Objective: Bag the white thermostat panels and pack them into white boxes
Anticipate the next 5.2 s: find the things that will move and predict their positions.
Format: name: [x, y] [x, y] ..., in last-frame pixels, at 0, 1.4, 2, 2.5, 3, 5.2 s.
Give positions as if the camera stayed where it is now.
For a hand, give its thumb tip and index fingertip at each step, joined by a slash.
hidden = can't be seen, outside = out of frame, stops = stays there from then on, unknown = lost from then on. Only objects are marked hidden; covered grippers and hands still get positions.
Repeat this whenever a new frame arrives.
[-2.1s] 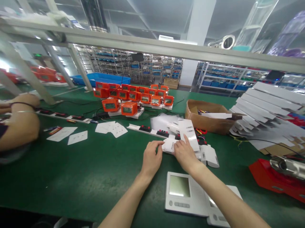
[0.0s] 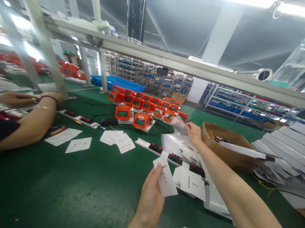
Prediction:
clear plastic bag: [181, 128] [147, 226] [143, 222] [143, 222] [143, 222] [142, 225]
white printed instruction card: [165, 177] outside outside outside hidden hidden
left hand: [162, 165]/[163, 165] [143, 214]/[137, 204] outside unknown
right hand: [185, 126]/[185, 127] outside outside outside unknown

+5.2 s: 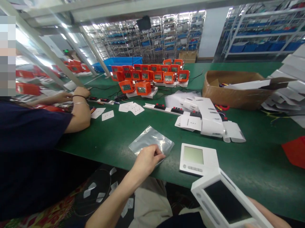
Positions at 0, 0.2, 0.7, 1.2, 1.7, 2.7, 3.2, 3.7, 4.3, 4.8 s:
white thermostat panel: hidden hidden [167, 199] [171, 207] [161, 211] [168, 189] [164, 189] [159, 187] [162, 182] [163, 168]
clear plastic bag: [152, 143] [153, 148] [154, 151] [154, 155] [159, 150] [147, 148] [141, 150] [140, 153] [145, 150] [150, 150]
left hand: [163, 156]/[160, 158] [162, 166]/[158, 167] [162, 174]/[157, 172] [155, 174]/[156, 172] [151, 163]/[151, 165] [146, 168]/[148, 172] [141, 173]/[143, 178] [152, 171]/[154, 174] [157, 180]/[161, 182] [161, 180]/[164, 186]

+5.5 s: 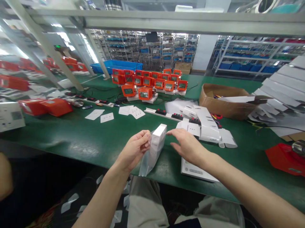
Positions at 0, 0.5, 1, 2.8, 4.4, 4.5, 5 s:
white thermostat panel: [156, 146] [152, 146] [150, 143] [255, 176] stops
clear plastic bag: [151, 155] [150, 160] [148, 147] [272, 190] [269, 187] stops
left hand: [153, 135]/[148, 140] [147, 132]/[144, 138] [148, 125]/[147, 131] [192, 131]/[190, 130] [186, 128]/[188, 130] [186, 127]/[189, 129] [185, 132]/[184, 130]
right hand: [173, 144]/[166, 135] [163, 136]/[159, 132] [172, 121]/[171, 123] outside [303, 197]/outside [301, 193]/outside [219, 158]/[214, 154]

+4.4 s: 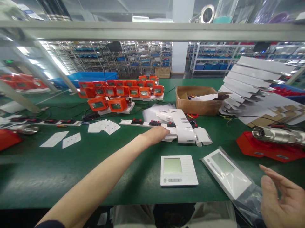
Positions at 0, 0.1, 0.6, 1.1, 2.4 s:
white thermostat panel: [178, 170] [178, 170] [178, 170] [179, 170] [184, 163]
white printed instruction card: [171, 132] [171, 132] [167, 133] [170, 132] [157, 167]
left hand: [163, 135]/[166, 137] [162, 135]/[166, 136] [162, 140]/[161, 138] [172, 137]/[165, 134] [149, 164]/[152, 163]
right hand: [265, 183]/[268, 173] [261, 182]/[265, 172] [192, 164]/[188, 160] [185, 161]/[180, 159] [183, 174]/[183, 155]

